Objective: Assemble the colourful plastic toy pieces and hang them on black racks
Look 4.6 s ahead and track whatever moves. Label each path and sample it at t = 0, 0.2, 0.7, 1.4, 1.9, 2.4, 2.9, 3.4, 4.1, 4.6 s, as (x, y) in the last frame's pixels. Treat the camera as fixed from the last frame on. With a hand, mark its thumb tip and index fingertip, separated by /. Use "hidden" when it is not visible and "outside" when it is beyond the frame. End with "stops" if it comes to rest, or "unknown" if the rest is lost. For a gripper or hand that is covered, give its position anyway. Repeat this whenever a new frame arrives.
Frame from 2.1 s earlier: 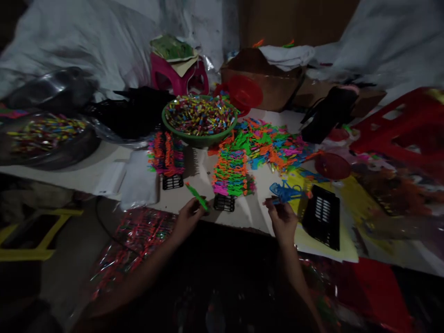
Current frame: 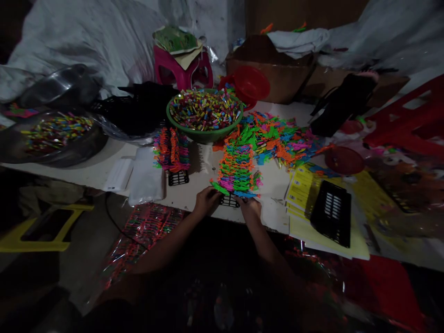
green plastic toy: hidden hidden hidden hidden hidden hidden hidden hidden (315, 172) (218, 189)
orange plastic toy: hidden hidden hidden hidden hidden hidden hidden hidden (344, 187) (291, 203)
left hand: (220, 194)/(220, 192) (221, 194)/(220, 192) (223, 194)/(220, 195) (223, 194)/(220, 195) (223, 193)/(219, 195) (223, 192)/(219, 195) (225, 198)/(222, 196) (223, 197)/(220, 197) (255, 214)/(258, 211) (222, 204)/(222, 201)
right hand: (236, 197)/(241, 202) (236, 197)/(240, 204) (236, 195)/(240, 201) (236, 196)/(239, 201) (237, 196)/(238, 199) (236, 197)/(237, 198) (280, 161)/(286, 160) (291, 180)/(288, 184) (313, 192)/(306, 192) (270, 212)/(266, 209)

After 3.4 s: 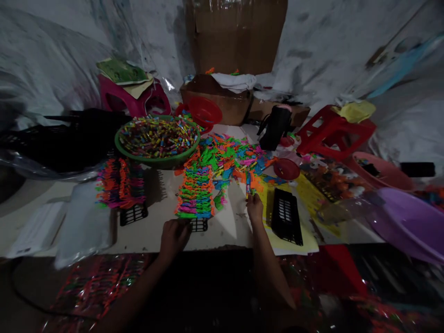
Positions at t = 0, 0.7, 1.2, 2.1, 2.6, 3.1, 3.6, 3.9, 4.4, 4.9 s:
green plastic toy: hidden (260, 186) (173, 222) (186, 218) (187, 218) (187, 218) (188, 217) (188, 218) (186, 214) (186, 214)
orange plastic toy: hidden (278, 198) (237, 223) (210, 219) (207, 219) (207, 219) (206, 218) (205, 219) (203, 214) (203, 214)
blue plastic toy: hidden hidden (233, 194) (233, 194) (233, 194) (233, 194) (233, 194) (233, 194) (236, 192) (216, 229)
left hand: (188, 225)/(185, 225) (219, 238)/(222, 233) (182, 237)/(183, 232) (186, 224)/(183, 226) (188, 224)/(185, 225) (188, 223)/(184, 224) (189, 223)/(186, 223) (189, 222)/(187, 225) (187, 232)/(189, 232) (218, 235)/(221, 234)
right hand: (250, 194)/(249, 197) (264, 204)/(260, 203) (230, 233)/(228, 230) (206, 223)/(207, 224) (204, 223)/(205, 221) (204, 223)/(205, 222) (204, 222)/(206, 221) (203, 221)/(205, 219) (239, 198)/(243, 197) (224, 224)/(219, 228)

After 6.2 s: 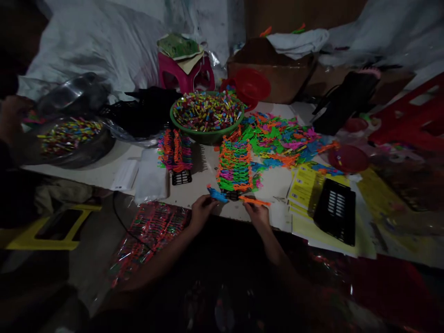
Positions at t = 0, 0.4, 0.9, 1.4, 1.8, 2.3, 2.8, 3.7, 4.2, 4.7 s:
black rack loaded with colourful toys: (235, 166) (235, 166) (235, 166) (235, 166) (235, 166) (235, 167) (236, 166) (236, 166) (234, 174) (233, 193)
blue plastic toy: (218, 195) (223, 191) (225, 190) (225, 189) (225, 190) (225, 190) (227, 188) (226, 188) (224, 199) (221, 215)
orange plastic toy: (255, 202) (248, 194) (245, 191) (242, 190) (242, 190) (244, 192) (246, 189) (243, 189) (241, 201) (239, 221)
left hand: (219, 201)/(216, 199) (223, 195)/(220, 195) (224, 195)/(221, 195) (224, 194)/(219, 193) (225, 194)/(220, 194) (225, 193)/(221, 194) (225, 193)/(222, 195) (224, 192)/(222, 195) (223, 204)/(220, 204) (208, 197)/(212, 199)
right hand: (245, 203)/(243, 199) (243, 198)/(242, 199) (242, 196)/(240, 194) (238, 195)/(238, 194) (239, 196)/(239, 193) (240, 197)/(240, 193) (241, 194)/(242, 198) (241, 195)/(241, 197) (241, 205)/(239, 204) (249, 175)/(247, 167)

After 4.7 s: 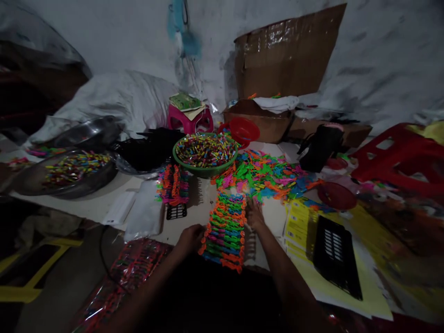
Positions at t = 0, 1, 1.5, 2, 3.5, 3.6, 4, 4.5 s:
black rack loaded with colourful toys: (226, 229) (225, 243) stops
orange plastic toy: (232, 265) (232, 284) stops
clear plastic bag: (146, 211) (136, 201) (251, 178) (239, 185) (224, 167) (228, 171) (249, 182) (246, 164)
left hand: (200, 235)/(204, 236) (104, 167)/(109, 169) (203, 183)/(206, 183) (226, 184)/(225, 176) (187, 127)/(193, 136) unknown
right hand: (242, 209)/(240, 201) (258, 218)/(257, 212) (292, 213)/(255, 199) (264, 194)/(264, 199) (270, 195)/(268, 203) (279, 189)/(275, 201) (265, 185)/(269, 199) (276, 163)/(273, 168)

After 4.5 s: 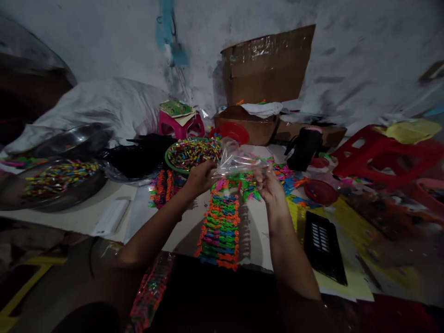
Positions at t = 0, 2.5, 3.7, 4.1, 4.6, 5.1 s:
black rack loaded with colourful toys: (221, 229) (221, 229) (225, 252) (225, 254) (227, 246) (242, 202)
blue plastic toy: (208, 260) (208, 260) hidden hidden (213, 265) (226, 215)
orange plastic toy: (227, 265) (227, 265) hidden hidden (238, 266) (249, 208)
clear plastic bag: (239, 166) (228, 210) (228, 225) (228, 251) (233, 231) (241, 205)
left hand: (219, 173)/(215, 170) (207, 234)/(208, 233) (204, 251)/(198, 255) (196, 290)/(191, 294) (206, 233)/(196, 244) (220, 182)/(213, 190)

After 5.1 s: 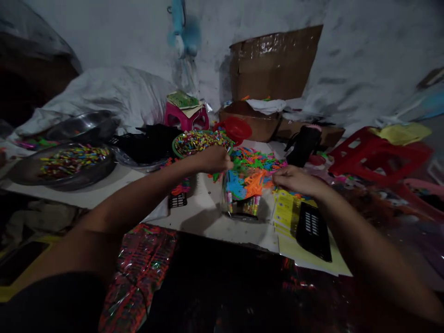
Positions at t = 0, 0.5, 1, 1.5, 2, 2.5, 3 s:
black rack loaded with colourful toys: (248, 180) (238, 213) (236, 216) (237, 212) (234, 208) stops
blue plastic toy: (236, 188) (229, 236) (229, 233) (230, 229) (230, 225) stops
orange plastic toy: (255, 183) (248, 241) (245, 249) (246, 237) (242, 231) stops
clear plastic bag: (246, 185) (238, 206) (237, 210) (237, 210) (236, 210) (233, 205) (232, 206)
left hand: (229, 164)/(222, 172) (214, 225)/(212, 233) (242, 255)/(238, 231) (239, 245)/(236, 229) (221, 248)/(223, 242) (212, 237)/(214, 238) (222, 244)/(218, 255)
right hand: (272, 179)/(282, 186) (258, 231)/(260, 242) (258, 249)/(258, 258) (258, 273)/(261, 287) (221, 253)/(215, 248) (219, 244)/(212, 236) (221, 238)/(214, 233)

